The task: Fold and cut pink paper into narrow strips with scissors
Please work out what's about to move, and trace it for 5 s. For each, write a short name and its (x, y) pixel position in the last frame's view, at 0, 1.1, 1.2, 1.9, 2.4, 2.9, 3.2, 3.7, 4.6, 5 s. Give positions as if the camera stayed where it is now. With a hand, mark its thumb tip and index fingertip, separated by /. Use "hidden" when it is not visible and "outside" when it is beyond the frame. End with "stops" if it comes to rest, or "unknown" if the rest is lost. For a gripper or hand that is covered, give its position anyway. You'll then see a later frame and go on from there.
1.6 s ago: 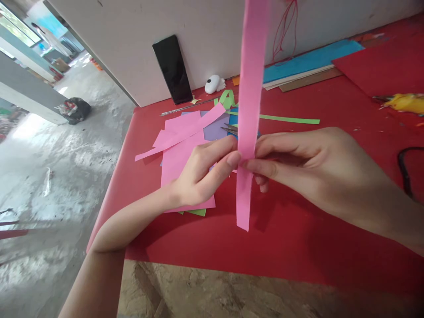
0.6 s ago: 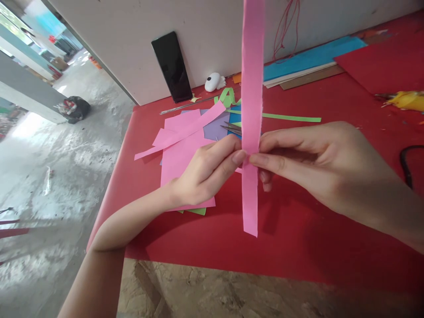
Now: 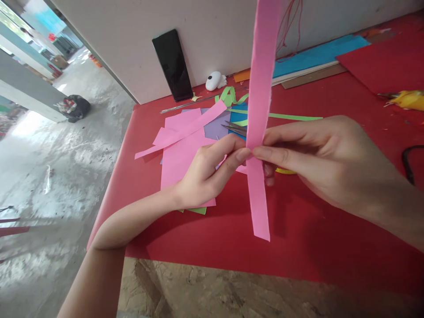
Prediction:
long pink paper strip: (258, 106) (250, 115) (250, 116) (246, 126) (245, 133) (252, 137) (251, 136) (243, 157) (240, 159) (245, 161)
left hand: (250, 150)/(237, 171) (253, 153)/(236, 168) (254, 153)/(239, 166) (251, 151)/(255, 165) (255, 151)/(229, 175) (250, 148)/(236, 171) (248, 150)/(232, 171) (258, 164)/(248, 178) (251, 161)/(240, 176) (267, 164)/(247, 176)
right hand: (240, 148)/(266, 171) (235, 160)/(278, 185) (236, 162)/(284, 185) (243, 172)/(272, 192) (240, 177)/(261, 186) (241, 153)/(283, 169) (239, 156)/(279, 169) (242, 174)/(277, 181) (248, 182)/(277, 186) (242, 165)/(273, 177)

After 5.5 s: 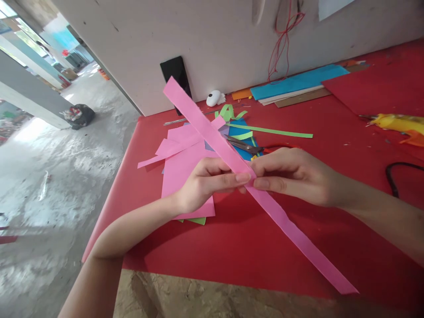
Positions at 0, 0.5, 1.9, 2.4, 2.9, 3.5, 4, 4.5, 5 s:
long pink paper strip: (252, 182) (254, 186) (272, 207) (276, 207) (280, 210) (273, 216) (277, 223) (264, 229) (255, 229)
left hand: (256, 175)/(249, 187) (252, 175)/(244, 193) (249, 179)/(247, 197) (259, 173)/(254, 193) (256, 174)/(248, 191) (257, 178)/(255, 198) (258, 174)/(243, 194) (264, 179)/(246, 194) (254, 163)/(231, 183)
right hand: (250, 180)/(271, 192) (249, 186)/(280, 193) (254, 195)/(287, 194) (240, 184)/(271, 197) (247, 190)/(274, 206) (240, 200)/(272, 201) (248, 196)/(275, 202) (239, 192)/(271, 202) (241, 172)/(271, 187)

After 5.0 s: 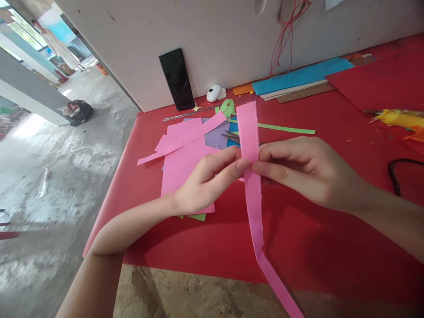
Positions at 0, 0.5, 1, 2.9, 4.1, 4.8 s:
long pink paper strip: (256, 225) (233, 225) (225, 226) (237, 196) (161, 196) (236, 187)
left hand: (256, 158)/(232, 179) (250, 159)/(230, 178) (251, 165)/(232, 180) (218, 197)/(219, 207) (212, 189)/(220, 202) (214, 183)/(212, 199)
right hand: (242, 167)/(273, 183) (232, 166)/(255, 185) (239, 159)/(261, 181) unknown

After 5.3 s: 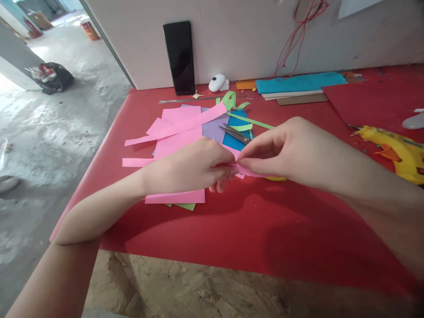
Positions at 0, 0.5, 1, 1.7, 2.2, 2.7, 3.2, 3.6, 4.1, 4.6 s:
long pink paper strip: (237, 168) (228, 173) (233, 180) (230, 175) (234, 174) (236, 178) (228, 177) (230, 171) (237, 171) (232, 173)
left hand: (232, 169)/(221, 188) (224, 172)/(211, 190) (228, 180)/(221, 199) (222, 174)/(216, 189) (227, 174)/(223, 188) (228, 178)/(224, 195) (219, 178)/(211, 193) (220, 173)/(210, 191) (232, 173)/(216, 191) (223, 170)/(220, 184)
right hand: (238, 165)/(234, 169) (262, 171)/(258, 177) (241, 178)/(238, 184) (257, 176)/(249, 183) (239, 172)/(236, 176) (251, 178)/(246, 182) (255, 162)/(247, 161) (238, 165)/(232, 174) (261, 168)/(260, 170) (245, 166)/(232, 174)

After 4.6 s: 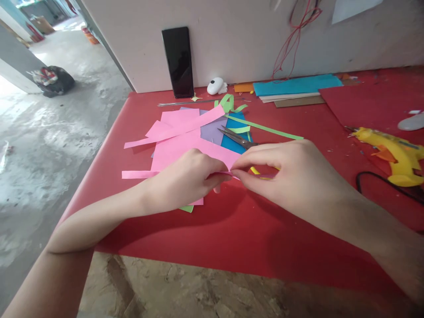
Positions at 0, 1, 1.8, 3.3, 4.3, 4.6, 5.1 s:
long pink paper strip: (229, 175) (234, 179) (233, 172) (211, 172) (223, 164) (201, 150) (187, 166)
left hand: (220, 172)/(218, 186) (219, 175)/(216, 193) (221, 167)/(207, 187) (227, 176)/(218, 184) (221, 164)/(204, 183) (237, 145)/(229, 164) (218, 116)/(223, 89)

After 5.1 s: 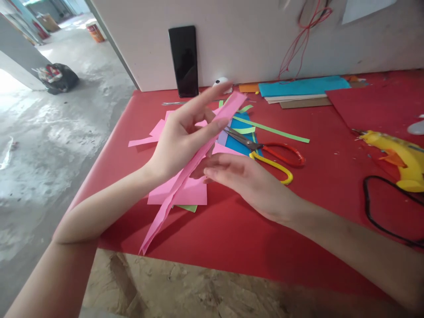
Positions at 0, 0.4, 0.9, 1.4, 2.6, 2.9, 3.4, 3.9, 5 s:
long pink paper strip: (192, 165) (206, 169) (245, 165) (268, 167) (256, 182) (260, 169) (246, 170) (235, 176) (230, 177)
left hand: (227, 116)/(232, 89) (198, 119)/(231, 101) (215, 154)/(207, 167) (232, 168)/(215, 183) (215, 167)/(210, 177) (219, 169)/(210, 185) (222, 167)/(215, 181) (222, 172)/(221, 172) (219, 170)/(204, 188)
right hand: (195, 171)/(189, 171) (210, 156)/(201, 159) (242, 165)/(233, 165) (237, 164)/(227, 168) (255, 176)/(255, 186) (235, 170)/(228, 178) (251, 168)/(251, 174) (244, 175)/(242, 181) (229, 172)/(222, 179)

